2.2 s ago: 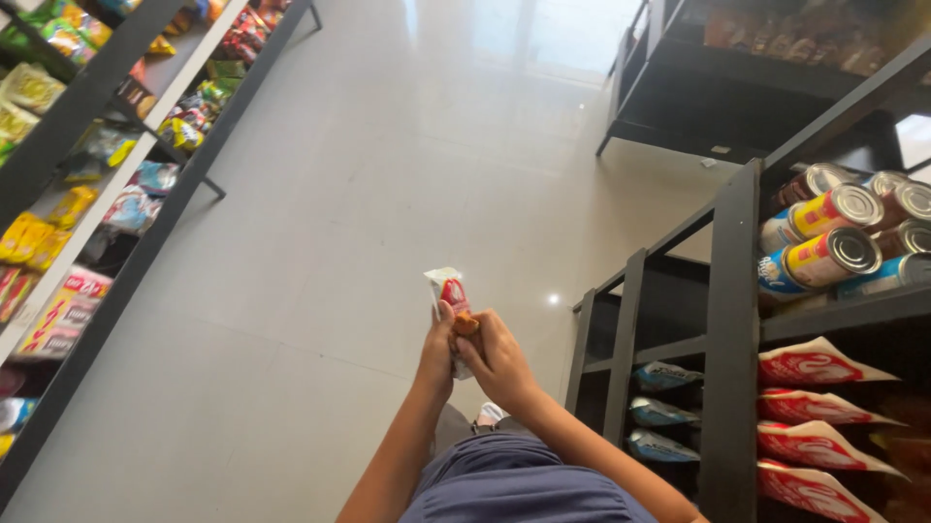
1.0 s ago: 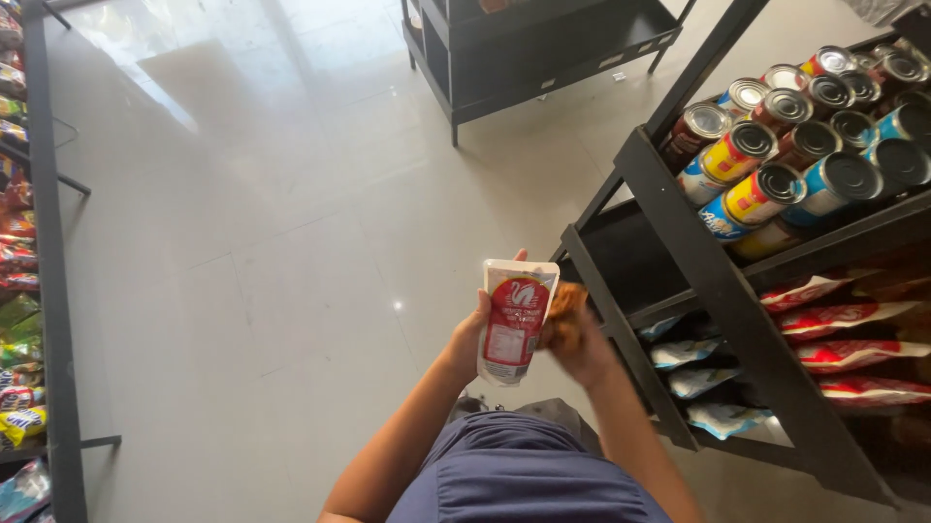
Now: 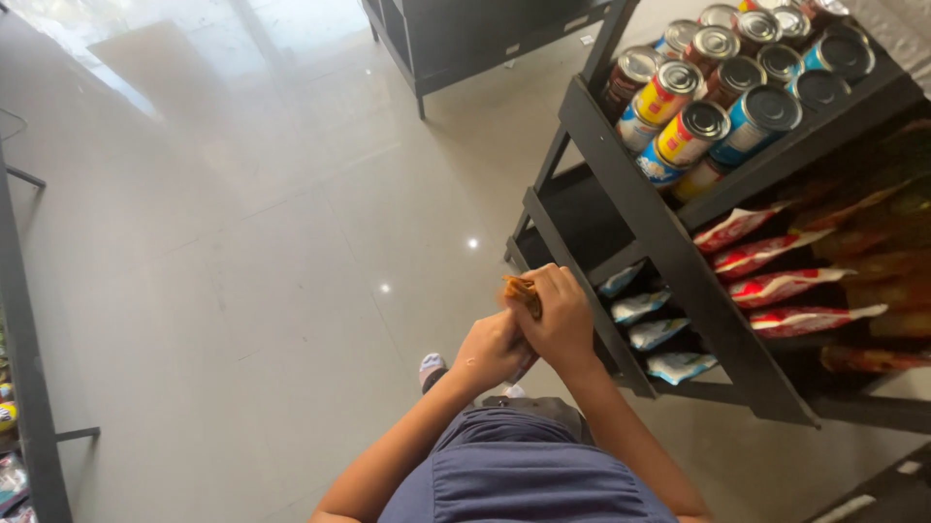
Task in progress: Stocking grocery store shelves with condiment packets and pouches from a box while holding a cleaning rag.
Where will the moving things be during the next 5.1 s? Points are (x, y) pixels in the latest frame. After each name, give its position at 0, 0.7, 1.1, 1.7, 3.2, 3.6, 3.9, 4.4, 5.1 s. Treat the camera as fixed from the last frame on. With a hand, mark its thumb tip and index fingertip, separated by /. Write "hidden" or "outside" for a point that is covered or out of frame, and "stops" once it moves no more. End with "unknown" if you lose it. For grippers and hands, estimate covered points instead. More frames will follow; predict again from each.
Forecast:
orange cleaning rag: (521, 295) (641, 377) (626, 404) (707, 469) (809, 413) (815, 414) (792, 447) outside outside
red and white Silver Swan pouch: (521, 346) (598, 340) (609, 337) (661, 401) (867, 349) (895, 355) (886, 370) (845, 336) (845, 336)
left hand: (536, 342)/(527, 319) (616, 353)/(605, 324) (632, 346)/(624, 320) (697, 343)/(709, 365) (888, 396)/(916, 366) (891, 389)/outside (868, 416)/outside outside outside
right hand: (509, 297)/(528, 273) (603, 390)/(607, 364) (619, 384)/(613, 377) (709, 437)/(732, 450) (781, 397)/(861, 414) (797, 400)/(887, 418) (785, 434)/(834, 438) outside outside

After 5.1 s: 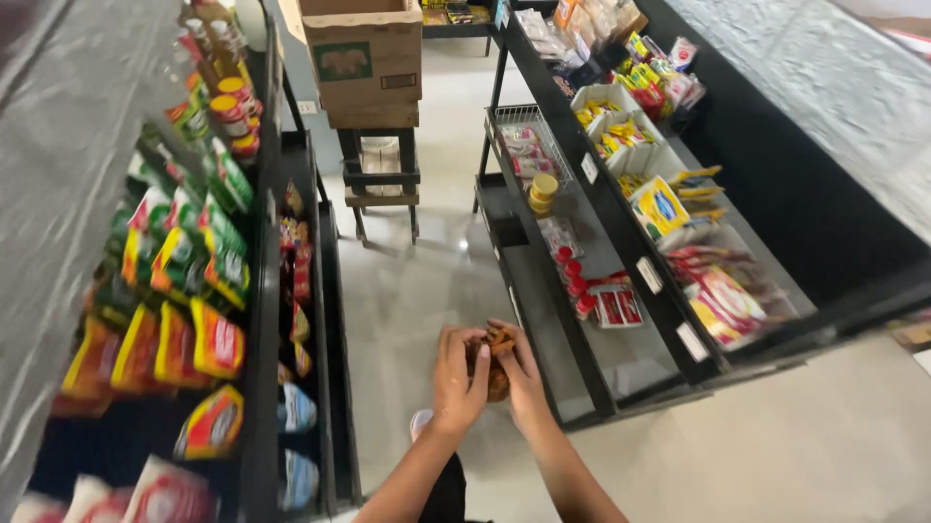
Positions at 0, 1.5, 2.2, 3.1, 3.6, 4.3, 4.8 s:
orange cleaning rag: (492, 363) (403, 17) hidden hidden outside outside (347, 10)
red and white Silver Swan pouch: hidden hidden hidden hidden outside outside (373, 43)
left hand: (482, 345)/(479, 332) (332, 9)/(333, 12) (290, 45)/(286, 42) outside (295, 2)/(304, 10) outside (358, 40)/(354, 41)
right hand: (502, 345)/(493, 324) (412, 12)/(407, 6) (332, 65)/(325, 60) (286, 70)/(269, 68) outside outside (359, 8)/(361, 5)

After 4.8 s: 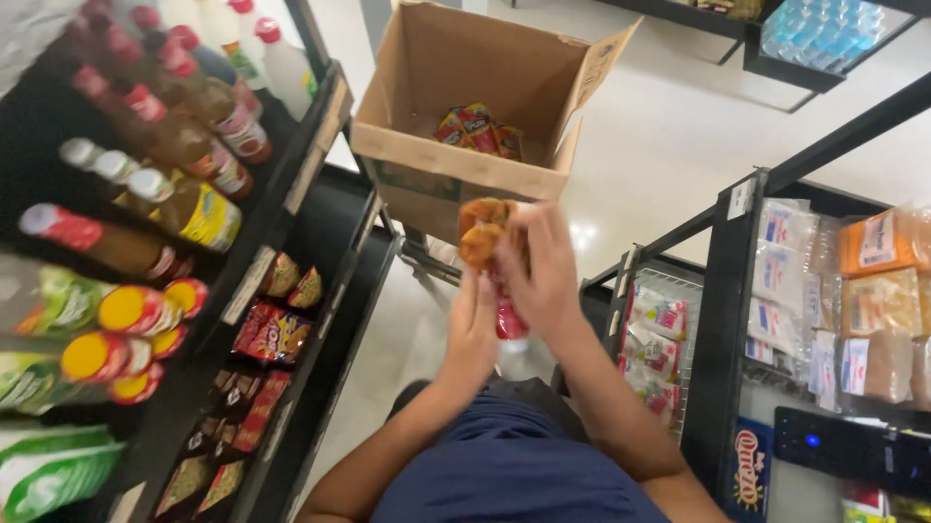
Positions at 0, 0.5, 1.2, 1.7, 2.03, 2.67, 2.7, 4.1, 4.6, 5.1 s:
orange cleaning rag: (486, 232) (333, 436) outside (285, 500) outside outside outside outside outside outside
red and white Silver Swan pouch: (508, 302) (360, 426) outside outside outside outside outside outside outside outside
left hand: (484, 279)/(486, 246) (347, 442)/(347, 398) outside outside outside outside outside outside outside outside
right hand: (509, 237)/(517, 229) (348, 442)/(355, 434) outside (269, 472)/(250, 483) outside outside outside outside outside outside

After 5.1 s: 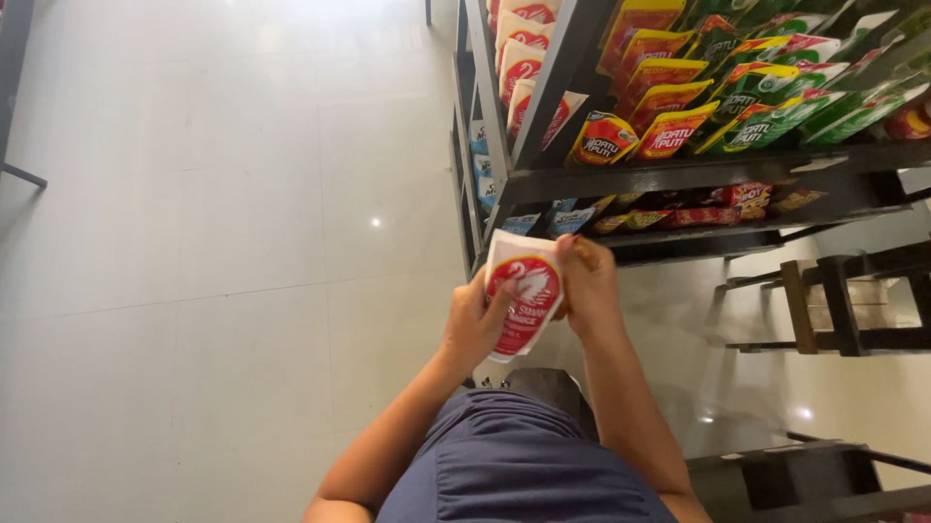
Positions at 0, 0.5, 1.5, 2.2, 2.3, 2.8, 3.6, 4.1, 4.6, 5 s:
orange cleaning rag: (577, 264) (528, 241) (576, 274) (463, 221) (414, 242) (453, 219) (419, 197) (419, 177) (456, 190) (473, 188)
red and white Silver Swan pouch: (521, 295) (523, 314) (520, 273) (418, 183) (419, 177) (443, 201) (499, 169) (596, 183) (611, 175) (616, 168)
left hand: (513, 281)/(512, 279) (516, 269)/(521, 281) (519, 264)/(518, 241) (389, 133)/(393, 141) (380, 124)/(379, 132) (378, 128)/(393, 121) (437, 98)/(464, 81) (550, 123)/(562, 109) (566, 158)/(592, 140) (571, 172)/(570, 172)
right hand: (555, 244)/(546, 256) (510, 231)/(529, 224) (547, 280)/(549, 254) (455, 198)/(463, 204) (414, 220)/(418, 236) (454, 206)/(458, 202) (427, 170)/(461, 177) (430, 151)/(482, 149) (468, 175)/(521, 174) (477, 184)/(523, 167)

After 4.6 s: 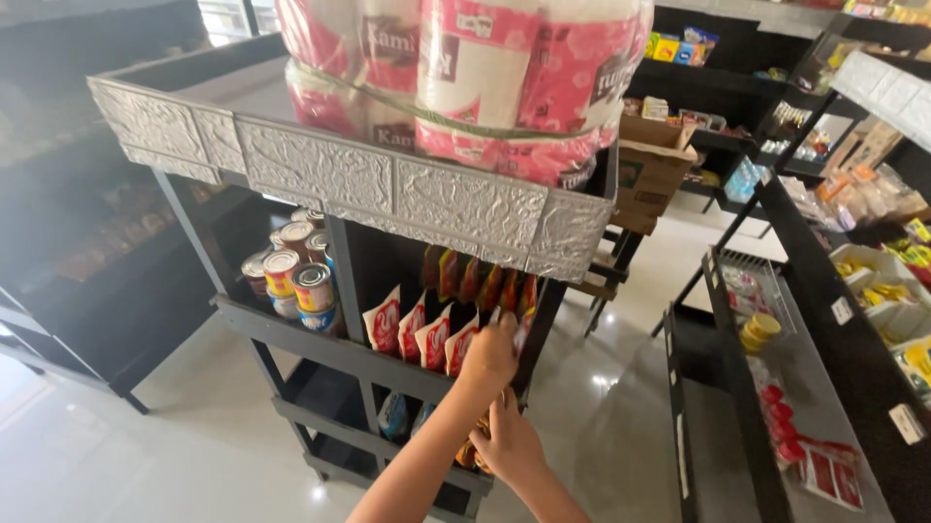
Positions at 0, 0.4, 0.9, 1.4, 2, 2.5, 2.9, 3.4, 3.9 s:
orange cleaning rag: (473, 447) (482, 431) (477, 433) (479, 453) (486, 465) (582, 389) (697, 352) (710, 294) (694, 195)
red and white Silver Swan pouch: (502, 328) (492, 323) (491, 324) (490, 347) (489, 351) (474, 362) (474, 362) hidden hidden
left hand: (508, 348)/(510, 325) (512, 351)/(505, 352) (499, 334)/(480, 320) (478, 358)/(468, 339) (509, 382)/(496, 375) (564, 384)/(559, 389) (692, 345)/(684, 350) (696, 273)/(687, 279) (679, 180)/(672, 185)
right hand: (469, 427)/(493, 386) (480, 425)/(494, 380) (474, 438)/(490, 387) (476, 442)/(494, 401) (484, 449)/(499, 407) (594, 371)/(584, 377) (717, 339)/(705, 344) (727, 286)/(719, 289) (708, 196)/(703, 198)

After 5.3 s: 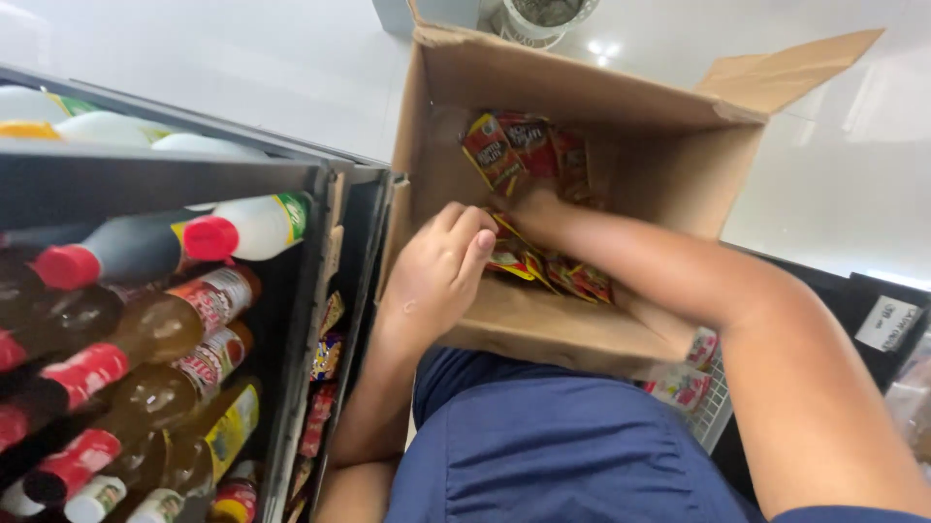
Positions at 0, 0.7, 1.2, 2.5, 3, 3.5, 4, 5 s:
orange cleaning rag: hidden hidden (782, 139) outside outside outside (801, 513) outside
red and yellow Datu Puti packets: hidden (515, 241) (628, 156) outside (602, 506) (742, 505) (735, 470) outside
left hand: (489, 231)/(487, 234) (498, 236)/(479, 216) (619, 202)/(601, 156) outside/(407, 521) (620, 492)/(602, 448) (741, 504)/(739, 465) (732, 512)/(714, 463) outside
right hand: (504, 213)/(494, 206) (539, 230)/(526, 230) (758, 67)/(785, 50) outside outside outside/(909, 519) (764, 500)/(796, 456) outside

